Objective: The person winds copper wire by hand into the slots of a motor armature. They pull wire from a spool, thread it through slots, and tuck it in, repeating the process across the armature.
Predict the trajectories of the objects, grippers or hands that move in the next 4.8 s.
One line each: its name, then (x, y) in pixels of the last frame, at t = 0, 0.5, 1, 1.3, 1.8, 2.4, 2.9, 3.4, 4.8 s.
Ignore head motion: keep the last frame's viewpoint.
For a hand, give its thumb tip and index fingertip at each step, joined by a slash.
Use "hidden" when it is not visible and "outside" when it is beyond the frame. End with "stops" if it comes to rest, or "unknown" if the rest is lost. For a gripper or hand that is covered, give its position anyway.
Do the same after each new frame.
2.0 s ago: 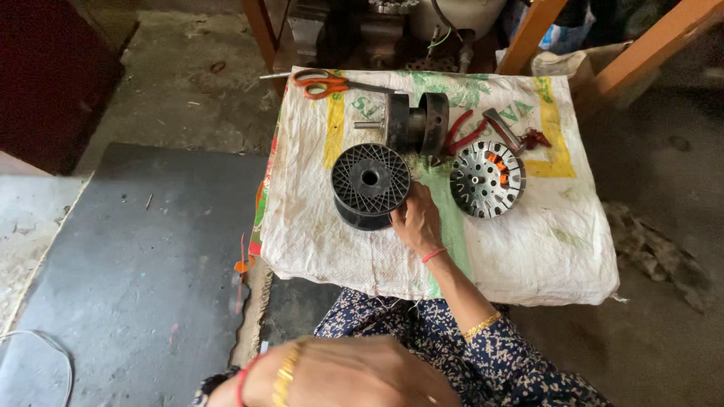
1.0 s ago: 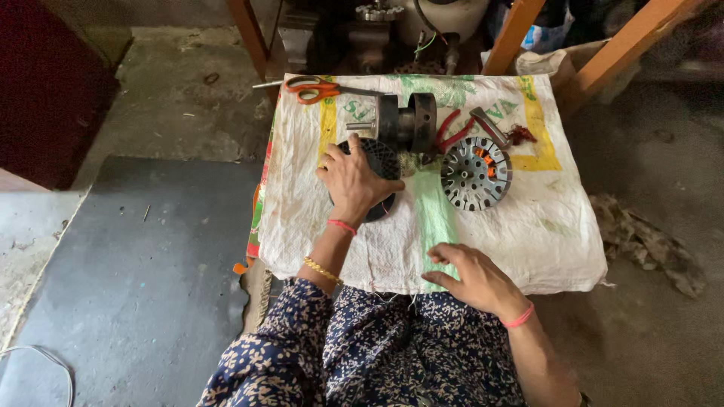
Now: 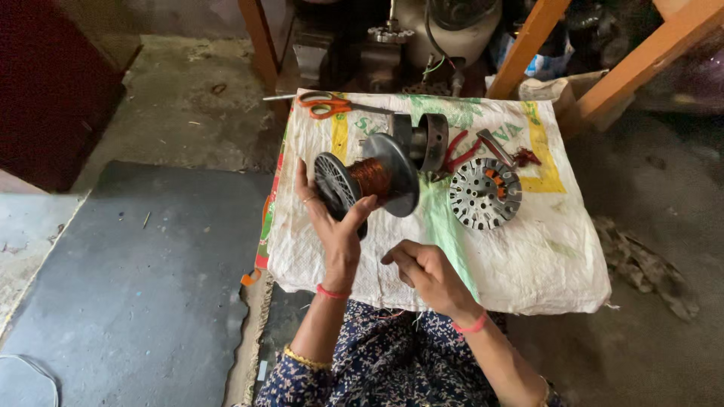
black spool of copper wire: (366, 182) (372, 200) (355, 242) (380, 267) (369, 221) (355, 250) (330, 199) (311, 190) (313, 167)
round slotted motor armature: (484, 193) (484, 193) (484, 193) (484, 193) (484, 193) (484, 193) (496, 194) (488, 193) (433, 200)
dark metal rotor with shaft: (420, 141) (420, 141) (420, 141) (420, 141) (420, 141) (420, 141) (420, 141) (420, 141) (423, 122)
left hand: (365, 204)/(314, 163) (344, 240)/(341, 160) (310, 276)/(346, 164) (362, 309)/(378, 202) (382, 259)/(361, 167) (330, 252)/(367, 193) (338, 223)/(362, 162) (341, 191)/(362, 175) (405, 131)/(396, 141)
right hand: (393, 255)/(383, 265) (386, 262)/(387, 269) (412, 231)/(409, 243) (436, 242)/(431, 252) (411, 245)/(411, 244) (494, 194)/(501, 189) (538, 196)/(519, 191) (509, 187)/(502, 202) (423, 150)/(443, 113)

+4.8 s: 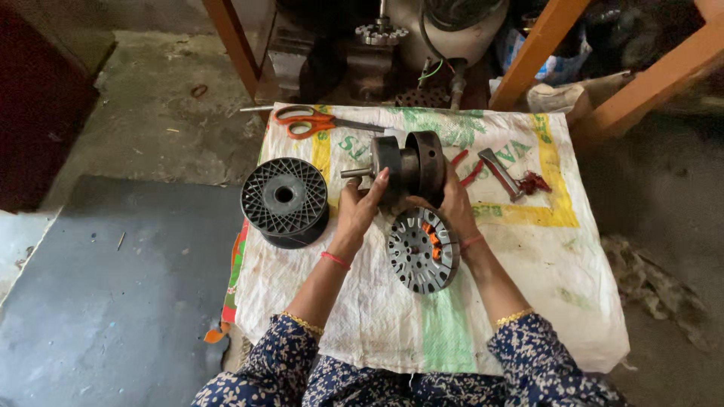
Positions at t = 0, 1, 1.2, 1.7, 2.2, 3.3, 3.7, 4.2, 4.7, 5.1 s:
round slotted motor armature: (422, 249) (422, 249) (422, 249) (417, 257) (411, 239) (414, 231) (413, 224) (415, 223) (416, 219) (408, 213)
left hand: (387, 173)/(378, 178) (376, 212)/(369, 197) (372, 214)/(365, 206) (361, 213)/(363, 207) (360, 217)/(362, 213) (394, 256)/(389, 260) (419, 256)/(411, 250) (418, 249)/(417, 248) (439, 257)/(439, 252) (454, 250)/(456, 247)
right hand: (407, 197)/(432, 152) (428, 192)/(448, 165) (466, 203)/(470, 196) (433, 242)/(430, 263) (422, 223)/(416, 236) (450, 219)/(453, 223) (449, 219)/(452, 222) (452, 220)/(455, 223) (452, 219)/(456, 223) (447, 223)/(456, 221)

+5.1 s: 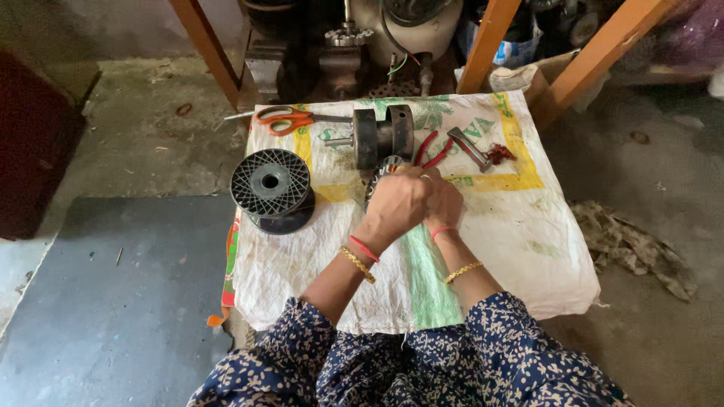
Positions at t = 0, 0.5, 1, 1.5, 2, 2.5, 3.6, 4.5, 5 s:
round slotted motor armature: (386, 181) (393, 202) (392, 194) (394, 195) (400, 198) (388, 190) (395, 180) (389, 196) (389, 191)
left hand: (421, 192)/(422, 190) (415, 170)/(415, 166) (396, 159)/(382, 162) (401, 155)/(386, 158) (419, 163)/(405, 164) (326, 156)/(314, 165) (404, 191)/(396, 189) (392, 137)/(386, 140) (314, 167)/(307, 165)

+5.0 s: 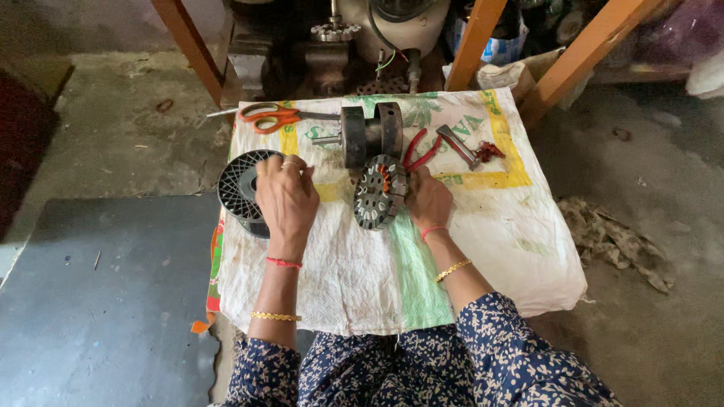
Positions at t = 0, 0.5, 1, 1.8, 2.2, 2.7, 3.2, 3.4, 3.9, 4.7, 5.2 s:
round slotted motor armature: (380, 192) (385, 194) (388, 183) (380, 193) (383, 194) (386, 189) (378, 181) (387, 207) (379, 193) (386, 186) (375, 179)
left hand: (305, 169)/(298, 167) (374, 197)/(377, 188) (400, 198)/(390, 196) (346, 144)/(339, 149) (342, 177)/(342, 156) (371, 203)/(375, 201) (412, 194)/(413, 184) (403, 155)/(404, 150) (315, 168)/(315, 169) (379, 204)/(384, 200) (414, 191)/(418, 178)

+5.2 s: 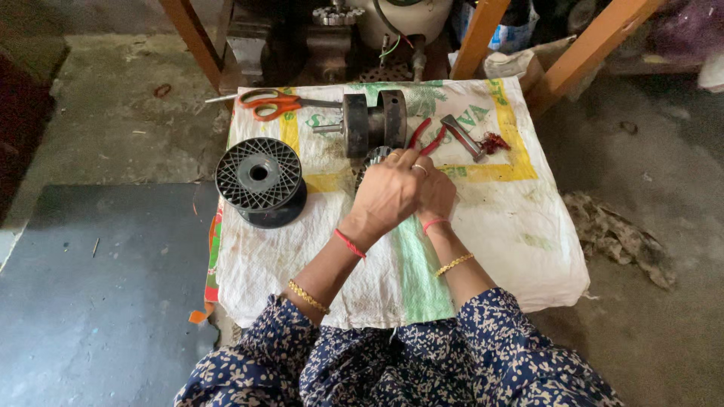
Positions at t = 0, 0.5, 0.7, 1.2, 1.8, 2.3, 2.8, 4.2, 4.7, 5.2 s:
round slotted motor armature: (377, 170) (381, 183) (380, 184) (388, 182) (383, 183) (385, 182) (385, 168) (364, 186) (386, 191) (388, 200)
left hand: (418, 182)/(421, 169) (319, 146)/(318, 152) (297, 168)/(295, 168) (358, 166)/(332, 139) (425, 238)/(436, 221) (362, 196)/(364, 193) (415, 189)/(415, 180) (433, 162)/(420, 161) (393, 152)/(378, 156) (410, 148)/(403, 144)

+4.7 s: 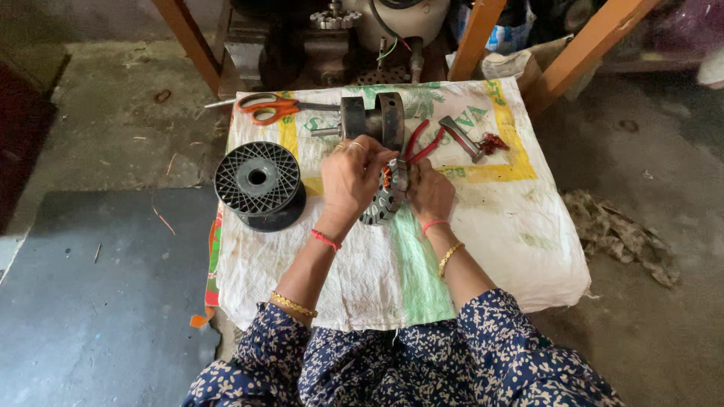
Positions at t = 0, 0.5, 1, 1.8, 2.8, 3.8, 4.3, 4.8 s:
left hand: (393, 153)/(378, 157) (410, 148)/(403, 145) (398, 276)/(402, 253) (399, 224)/(367, 163) stops
right hand: (414, 167)/(418, 170) (413, 170)/(417, 163) (419, 162)/(420, 163) (417, 180)/(416, 174) (408, 174)/(411, 177) (495, 164)/(506, 159) (408, 190)/(412, 185) (394, 179)/(401, 180)

